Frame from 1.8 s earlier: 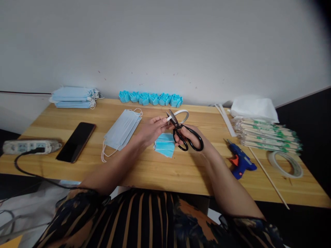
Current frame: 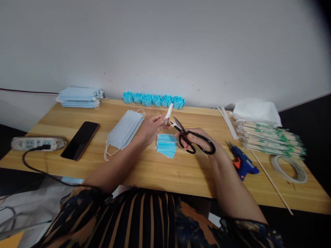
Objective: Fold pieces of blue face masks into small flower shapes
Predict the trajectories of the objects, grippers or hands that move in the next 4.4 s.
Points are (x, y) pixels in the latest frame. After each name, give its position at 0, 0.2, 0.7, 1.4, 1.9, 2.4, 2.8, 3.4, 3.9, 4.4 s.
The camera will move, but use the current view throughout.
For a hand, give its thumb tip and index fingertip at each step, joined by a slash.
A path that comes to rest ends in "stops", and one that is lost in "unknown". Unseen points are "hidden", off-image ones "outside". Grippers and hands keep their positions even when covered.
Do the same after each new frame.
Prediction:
black-handled scissors: (189, 136) (190, 136) (190, 136) (190, 136) (188, 139) (197, 134) (193, 136) (191, 136) (193, 137) (189, 136)
thin roll of white tape: (170, 113) (173, 115) (175, 116) (175, 116) (174, 115) (172, 115) (170, 115) (173, 114) (168, 115) (172, 115)
left hand: (169, 117)/(168, 122) (171, 121)/(170, 124) (173, 123)/(171, 125) (173, 125)/(171, 125) (172, 122)/(168, 124) (169, 119)/(165, 124) (168, 117)/(167, 123) (168, 117)/(169, 125) (166, 114)/(166, 124) (170, 119)/(170, 126)
right hand: (186, 135)/(177, 140) (187, 135)/(177, 139) (186, 135)/(177, 140) (186, 134)/(177, 139) (180, 140)/(171, 143) (213, 139)/(178, 131) (195, 136)/(178, 131) (195, 135)/(177, 129) (196, 136)/(178, 128) (191, 133)/(177, 131)

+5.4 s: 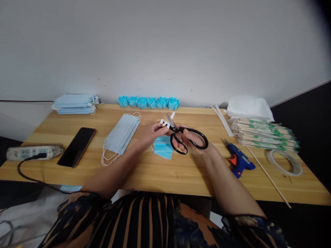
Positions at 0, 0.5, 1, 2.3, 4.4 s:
black-handled scissors: (182, 134) (183, 133) (180, 142) (185, 136) (185, 135)
thin roll of white tape: (172, 117) (173, 116) (164, 117) (166, 117) (167, 116)
left hand: (170, 128)/(169, 130) (169, 128)/(166, 131) (162, 120)/(161, 127) (163, 122)/(164, 128) (163, 124)/(160, 130)
right hand: (185, 129)/(174, 132) (183, 129)/(174, 132) (184, 153)/(174, 137) (186, 135)/(176, 134) (185, 136)/(174, 136)

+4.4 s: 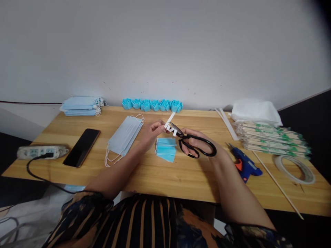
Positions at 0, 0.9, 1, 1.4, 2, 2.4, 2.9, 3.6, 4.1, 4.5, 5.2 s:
black-handled scissors: (189, 139) (186, 141) (186, 142) (198, 148) (234, 156) (200, 150) (202, 147) stops
thin roll of white tape: (170, 119) (169, 118) (169, 118) (166, 115) (196, 124) stops
blue and white mask piece: (167, 142) (167, 142) (167, 142) (167, 142) (167, 142) (167, 142) (167, 143) (171, 126) (170, 121) (170, 126) (174, 122)
left hand: (166, 126)/(163, 133) (165, 126)/(162, 133) (165, 126)/(162, 132) (164, 119)/(162, 125) (191, 120)/(196, 112) (164, 124)/(167, 121) (163, 148)/(166, 140) (171, 121)/(169, 122) (169, 120)/(166, 124) (169, 121)/(162, 127) (170, 120)/(171, 124)
right hand: (188, 140)/(177, 139) (184, 140)/(174, 144) (183, 140)/(173, 144) (193, 134)/(180, 135) (230, 151)/(222, 148) (202, 142)/(205, 147) (176, 148)/(170, 140) (174, 121)/(175, 124) (175, 120)/(175, 123) (171, 122)/(176, 129) (177, 120)/(179, 127)

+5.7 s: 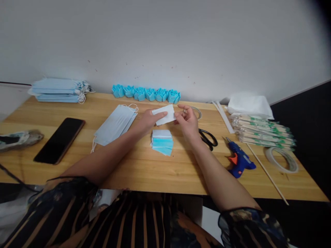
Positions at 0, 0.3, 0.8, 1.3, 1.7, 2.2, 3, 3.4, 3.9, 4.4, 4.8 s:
left hand: (169, 113)/(165, 116) (167, 111)/(165, 117) (169, 110)/(169, 119) (166, 111)/(167, 116) (171, 115)/(168, 122) (174, 116)/(168, 124) (173, 120)/(169, 126) (168, 113)/(169, 119) (171, 113)/(169, 121) (173, 120)/(170, 122) (170, 120)/(170, 124)
right hand: (174, 111)/(178, 107) (176, 115)/(174, 112) (173, 116)/(173, 118) (173, 119)/(172, 111) (174, 117)/(175, 117) (175, 116)/(175, 117) (175, 115)/(177, 117) (172, 118)/(174, 115) (173, 117)/(174, 118) (174, 116)/(176, 111) (179, 110)/(176, 105)

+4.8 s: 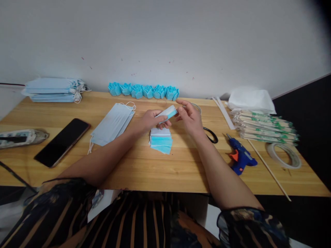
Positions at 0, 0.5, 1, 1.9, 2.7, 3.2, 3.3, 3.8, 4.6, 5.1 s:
blue and white mask piece: (167, 114) (169, 111) (168, 108) (167, 107) (173, 120) (173, 123) (173, 123) (165, 105) (167, 107) (166, 108)
left hand: (169, 118)/(168, 121) (167, 114)/(164, 117) (163, 104)/(162, 112) (166, 107)/(167, 115) (172, 118)/(164, 126) (173, 122)/(165, 128) (173, 121)/(165, 128) (165, 105)/(164, 112) (163, 102)/(162, 107) (162, 104)/(158, 109)
right hand: (177, 107)/(175, 102) (171, 113)/(171, 104) (166, 117)/(167, 110) (166, 115)/(168, 107) (173, 111)/(172, 103) (171, 114)/(169, 107) (171, 113)/(169, 106) (172, 109)/(179, 107) (172, 115)/(168, 113) (172, 114)/(169, 114)

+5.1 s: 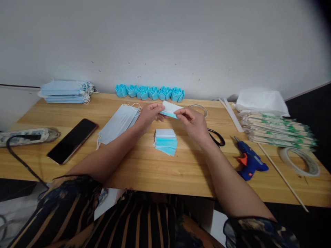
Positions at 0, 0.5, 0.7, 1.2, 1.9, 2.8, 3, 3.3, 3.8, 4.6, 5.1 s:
left hand: (167, 105)/(163, 110) (166, 104)/(164, 109) (165, 102)/(164, 109) (173, 113)/(170, 106) (172, 112)/(170, 104) (169, 106)/(168, 111) (172, 109)/(171, 114) (174, 111)/(173, 113) (173, 111)/(173, 112) (171, 109)/(171, 110) (174, 111)/(173, 112)
right hand: (177, 116)/(174, 116) (179, 115)/(175, 115) (179, 115)/(176, 114) (180, 114)/(177, 113) (172, 117)/(178, 101) (176, 116)/(171, 104) (175, 116)/(167, 111) (173, 117)/(169, 119) (182, 110)/(178, 103) (178, 120)/(169, 108) (172, 119)/(169, 118)

